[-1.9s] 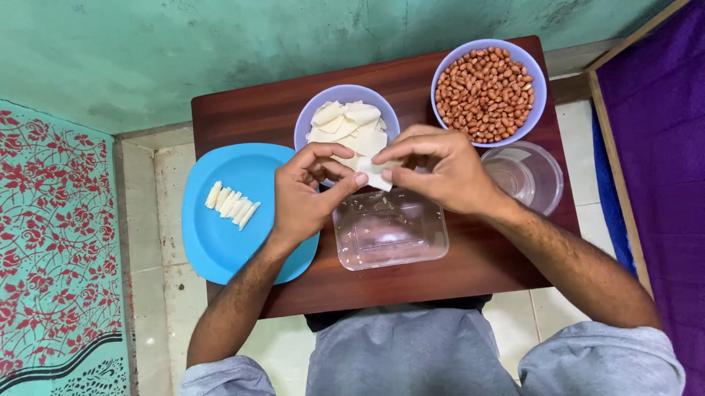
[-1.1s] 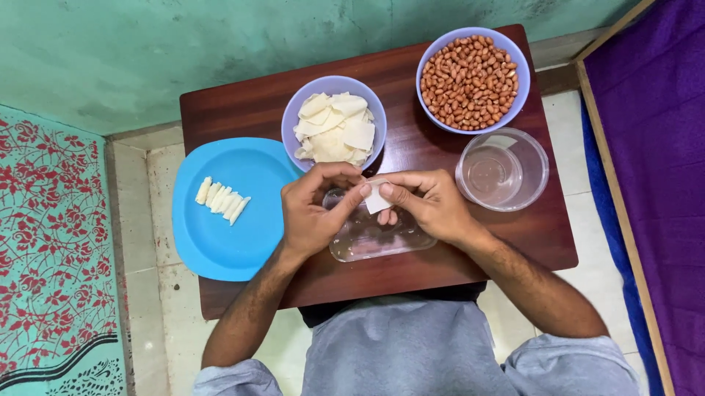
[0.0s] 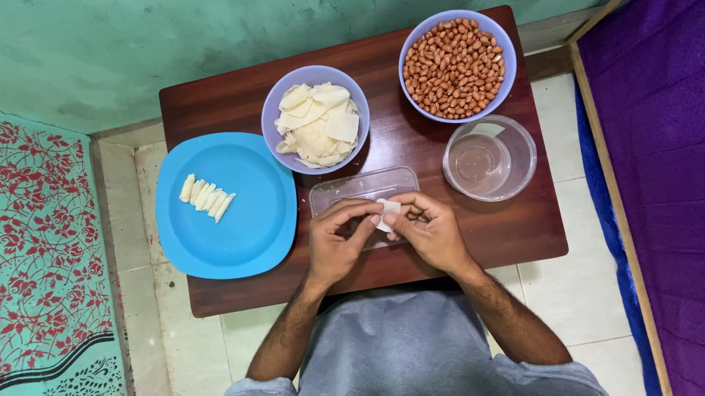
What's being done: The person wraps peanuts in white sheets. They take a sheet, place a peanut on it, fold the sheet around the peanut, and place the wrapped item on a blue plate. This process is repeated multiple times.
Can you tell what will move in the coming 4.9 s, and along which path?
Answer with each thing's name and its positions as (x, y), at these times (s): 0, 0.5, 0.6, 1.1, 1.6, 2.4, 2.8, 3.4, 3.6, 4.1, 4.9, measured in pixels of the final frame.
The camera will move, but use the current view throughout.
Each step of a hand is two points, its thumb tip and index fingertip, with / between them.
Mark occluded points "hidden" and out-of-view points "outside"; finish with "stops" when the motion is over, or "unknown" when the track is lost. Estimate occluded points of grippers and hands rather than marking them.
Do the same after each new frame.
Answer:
small white wrapper sheet: (388, 215) (386, 216) (385, 218) (390, 222) (389, 232) (379, 223) (379, 222) (374, 231) (380, 233) (376, 229) (384, 202)
left hand: (378, 217)/(382, 208) (389, 226)/(384, 225) (390, 224)/(386, 241) (389, 223)/(391, 250) (388, 226)/(381, 250) (368, 218)/(381, 237) (384, 223)/(382, 223) (378, 225)/(377, 215) (375, 225)/(371, 221) (364, 226)/(361, 224) (361, 216)/(356, 214)
right hand: (388, 216)/(386, 203) (394, 216)/(392, 210) (392, 219)/(390, 212) (401, 214)/(392, 234) (398, 218)/(396, 244) (378, 229)/(385, 240) (391, 219)/(391, 243) (385, 229)/(393, 252) (389, 221)/(391, 239) (387, 227)/(386, 224) (402, 200)/(397, 195)

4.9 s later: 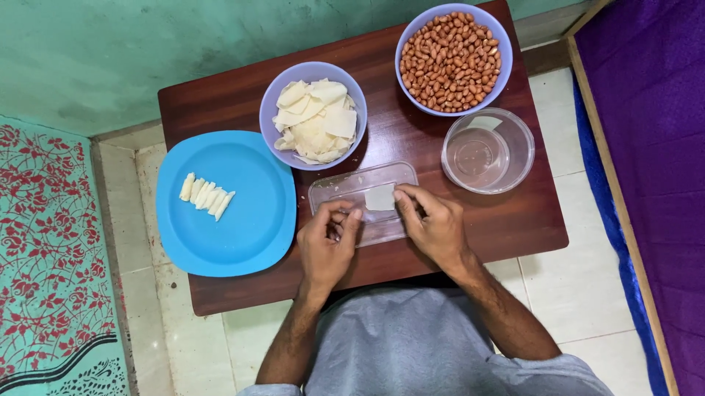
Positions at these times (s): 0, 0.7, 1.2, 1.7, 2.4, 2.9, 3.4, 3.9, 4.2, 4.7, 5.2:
small white wrapper sheet: (380, 198) (379, 207) (382, 207) (382, 215) stops
left hand: (358, 212)/(353, 210) (376, 212)/(374, 209) (380, 214)/(382, 210) (410, 113)/(416, 93) (436, 88)/(446, 52) (435, 63)/(443, 44) (453, 86)/(449, 77) (446, 72)/(445, 69) (434, 74)/(431, 69) (427, 85)/(422, 76) (426, 87)/(425, 76)
right hand: (399, 195)/(394, 190) (382, 219)/(383, 220) (393, 215)/(389, 213) (481, 102)/(477, 79) (480, 82)/(474, 59) (495, 49)/(483, 38) (496, 46)/(482, 36) (522, 72)/(509, 69) (486, 97)/(491, 93) (471, 100)/(471, 97) (467, 100)/(478, 94)

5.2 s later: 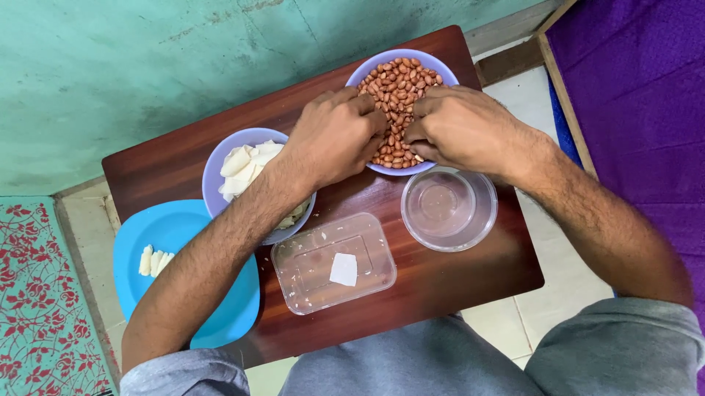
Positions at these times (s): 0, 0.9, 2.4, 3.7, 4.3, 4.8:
left hand: (375, 140)/(373, 129) (357, 127)/(366, 124) (336, 286)/(330, 285) (331, 279)/(328, 276) stops
right hand: (416, 149)/(427, 142) (430, 103)/(429, 102) (377, 209)/(372, 198) (346, 275)/(347, 275) (342, 279)/(346, 276) (342, 279)/(350, 275)

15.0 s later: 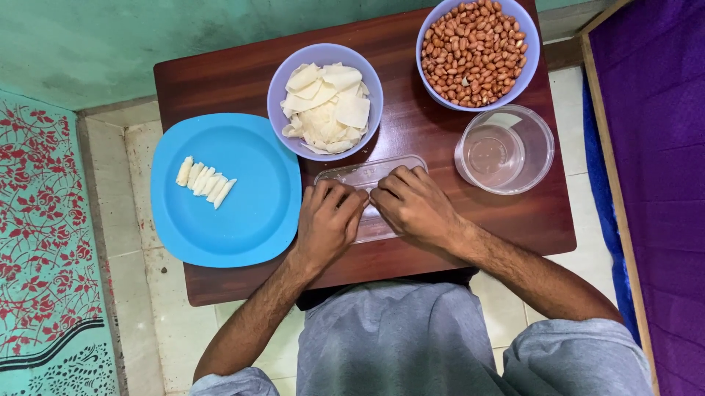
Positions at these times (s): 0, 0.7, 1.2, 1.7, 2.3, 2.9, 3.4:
small white wrapper sheet: (368, 196) (367, 193) (364, 198) (352, 196) (359, 199) (368, 198) (359, 201)
left hand: (365, 198)/(365, 196) (363, 196)/(362, 195) (365, 198)/(363, 194) (355, 195)/(349, 188) (362, 203)/(361, 195) stops
right hand: (375, 195)/(377, 195) (376, 197)/(374, 191) (370, 198)/(374, 194) (369, 198)/(359, 180) (375, 201)/(373, 199) stops

